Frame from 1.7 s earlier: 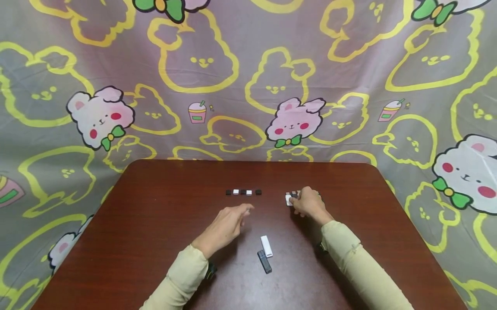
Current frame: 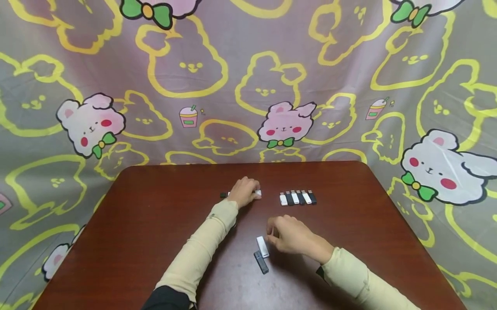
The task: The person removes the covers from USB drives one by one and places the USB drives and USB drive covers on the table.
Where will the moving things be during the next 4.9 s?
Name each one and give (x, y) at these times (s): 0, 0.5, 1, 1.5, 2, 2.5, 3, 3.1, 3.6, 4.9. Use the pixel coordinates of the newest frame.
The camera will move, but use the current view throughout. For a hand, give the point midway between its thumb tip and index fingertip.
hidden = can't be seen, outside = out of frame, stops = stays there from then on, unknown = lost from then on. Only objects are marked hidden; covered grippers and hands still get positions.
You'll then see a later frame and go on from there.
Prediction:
black USB drive: (262, 263) (262, 263) (262, 263) (257, 261) (253, 234) (253, 215) (255, 206) (255, 207) (257, 215) (275, 201)
black USB drive cap: (257, 254) (257, 254) (257, 254) (253, 251) (251, 225) (250, 206) (249, 201) (249, 203) (251, 213) hidden
left hand: (260, 195) (256, 191) (225, 203) (215, 218) (226, 212) (250, 206) (254, 207) (255, 209) (250, 211) (243, 209)
right hand: (268, 238) (266, 236) (258, 255) (259, 264) (253, 235) (252, 214) (252, 214) (252, 216) (254, 219) (277, 209)

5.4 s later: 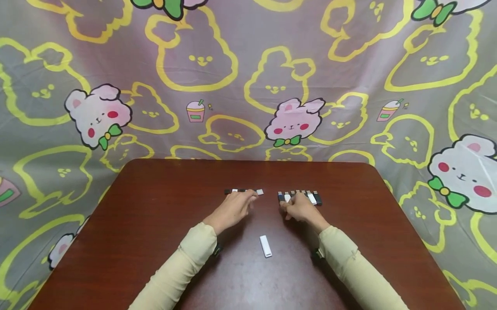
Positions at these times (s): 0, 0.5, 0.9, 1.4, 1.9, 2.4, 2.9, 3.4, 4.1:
black USB drive cap: hidden (268, 183) (270, 192) (267, 192) stops
white USB drive: (266, 247) (266, 247) (266, 247) (266, 247) (266, 246) (268, 231) (268, 211) (270, 208) (270, 215)
white USB drive cap: (263, 238) (263, 238) (263, 238) (263, 238) (264, 236) (267, 222) (268, 201) (265, 201) (262, 207)
left hand: (256, 200) (267, 184) (271, 189) (267, 192) (265, 194) (262, 189) (269, 201) (269, 206) (267, 212)
right hand: (284, 210) (281, 216) (277, 227) (272, 238) (265, 245) (268, 231) (267, 209) (264, 215) (262, 220)

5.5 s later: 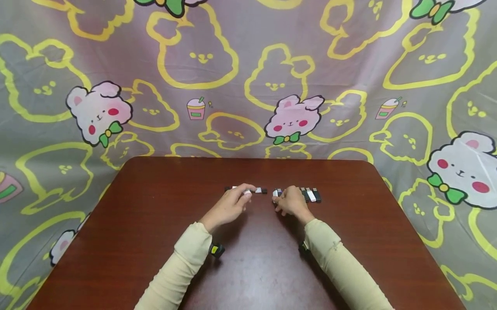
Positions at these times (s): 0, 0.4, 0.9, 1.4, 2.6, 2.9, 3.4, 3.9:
white USB drive cap: (248, 193) (254, 190) (262, 189) (270, 190) stops
left hand: (253, 194) (257, 193) (264, 191) (271, 192) (268, 189) (254, 181) (262, 196) unknown
right hand: (275, 204) (279, 199) (283, 207) (284, 206) (287, 191) (291, 185) (291, 184) unknown

